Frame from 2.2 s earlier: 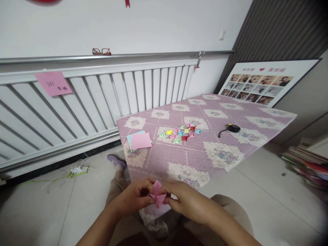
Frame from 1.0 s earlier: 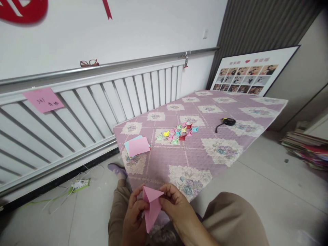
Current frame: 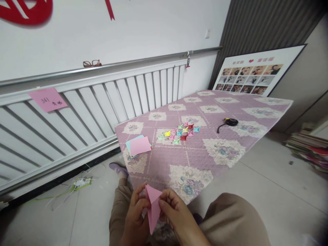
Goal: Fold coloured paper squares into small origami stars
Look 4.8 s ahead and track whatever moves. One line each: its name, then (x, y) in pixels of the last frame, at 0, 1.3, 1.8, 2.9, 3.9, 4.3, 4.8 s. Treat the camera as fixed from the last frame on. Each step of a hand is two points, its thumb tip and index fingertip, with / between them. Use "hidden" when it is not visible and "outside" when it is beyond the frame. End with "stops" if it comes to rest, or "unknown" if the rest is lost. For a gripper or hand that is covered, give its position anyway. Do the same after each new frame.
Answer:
folded pink origami paper: (153, 206) (156, 218) (153, 241) (156, 221) (164, 205) (164, 203) (164, 207)
left hand: (151, 204)/(154, 209) (155, 219)/(163, 227) (156, 237)/(158, 241) (149, 225)/(160, 225) (162, 218)/(163, 218) (163, 211)/(160, 190) (166, 211)/(169, 211)
right hand: (157, 198)/(161, 202) (164, 216)/(155, 219) (158, 238)/outside (159, 220)/(163, 227) (169, 213)/(171, 219) (169, 204)/(172, 204) (167, 201)/(171, 205)

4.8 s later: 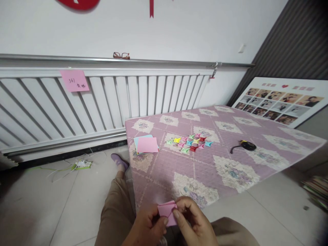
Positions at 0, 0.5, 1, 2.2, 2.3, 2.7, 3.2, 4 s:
folded pink origami paper: (168, 213) (171, 219) (172, 219) (172, 227) (171, 229) (172, 227) (165, 203) (167, 193)
left hand: (169, 218)/(170, 218) (167, 223)/(168, 228) (172, 225)/(172, 229) (163, 226)/(159, 236) (163, 226)/(158, 237) (165, 227)/(163, 235) (165, 205)/(162, 217) (169, 197)/(166, 205)
right hand: (175, 209)/(177, 214) (174, 211)/(178, 218) (177, 209)/(180, 214) (168, 211)/(170, 222) (168, 210)/(174, 224) (169, 205)/(171, 216) (171, 202)/(171, 211) (175, 193)/(176, 204)

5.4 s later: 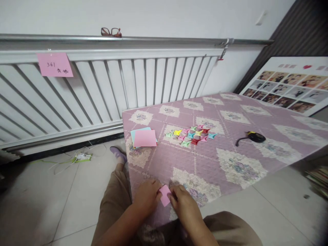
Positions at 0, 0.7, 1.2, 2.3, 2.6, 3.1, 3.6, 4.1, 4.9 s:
left hand: (159, 193)/(161, 191) (159, 193)/(160, 192) (160, 191)/(159, 192) (157, 197)/(157, 198) (157, 199)/(159, 198) (158, 210)/(164, 199) (158, 210)/(162, 197) (157, 207)/(158, 195) (158, 199)/(159, 197)
right hand: (171, 194)/(170, 195) (172, 196)/(172, 196) (167, 193)/(167, 195) (172, 199)/(167, 199) (172, 201)/(166, 199) (176, 208)/(167, 199) (166, 214)/(161, 199) (166, 220)/(165, 202) (173, 200)/(171, 200)

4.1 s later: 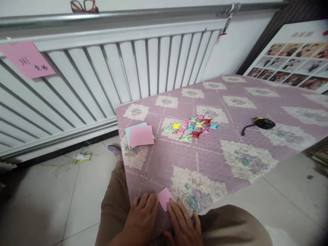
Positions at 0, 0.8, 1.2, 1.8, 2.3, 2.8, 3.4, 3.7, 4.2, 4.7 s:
left hand: (157, 213)/(158, 198) (158, 203)/(159, 200) (161, 201)/(159, 194) (159, 202)/(162, 193) (158, 196)/(160, 198) (159, 199)/(160, 204) (156, 202)/(157, 206) (157, 199)/(156, 203) (157, 197)/(155, 201) (158, 197)/(155, 199)
right hand: (168, 226)/(166, 206) (175, 204)/(173, 203) (173, 200)/(172, 198) (174, 199)/(171, 193) (174, 197)/(172, 200) (174, 204)/(169, 203) (172, 203)/(171, 204) (171, 198)/(172, 202) (169, 195)/(173, 202) (170, 195)/(174, 202)

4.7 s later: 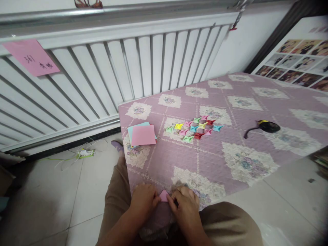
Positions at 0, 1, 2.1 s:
left hand: (158, 196)/(155, 198) (162, 205)/(167, 200) (152, 209)/(159, 200)
right hand: (169, 194)/(173, 201) (171, 217)/(165, 201) (168, 221)/(166, 204)

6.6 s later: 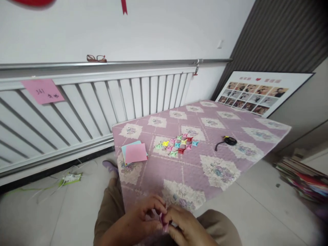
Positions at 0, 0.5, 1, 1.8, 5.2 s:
folded pink origami paper: (163, 221) (161, 213) (159, 207) (160, 208) (151, 201)
left hand: (165, 226)/(166, 217) (165, 219)/(156, 220) (165, 211)/(162, 214) (160, 215)/(159, 221) (153, 200)/(149, 207)
right hand: (164, 224)/(163, 229) (163, 214)/(166, 224) (164, 207)/(166, 213) (160, 197)/(161, 205) (188, 182)/(184, 180)

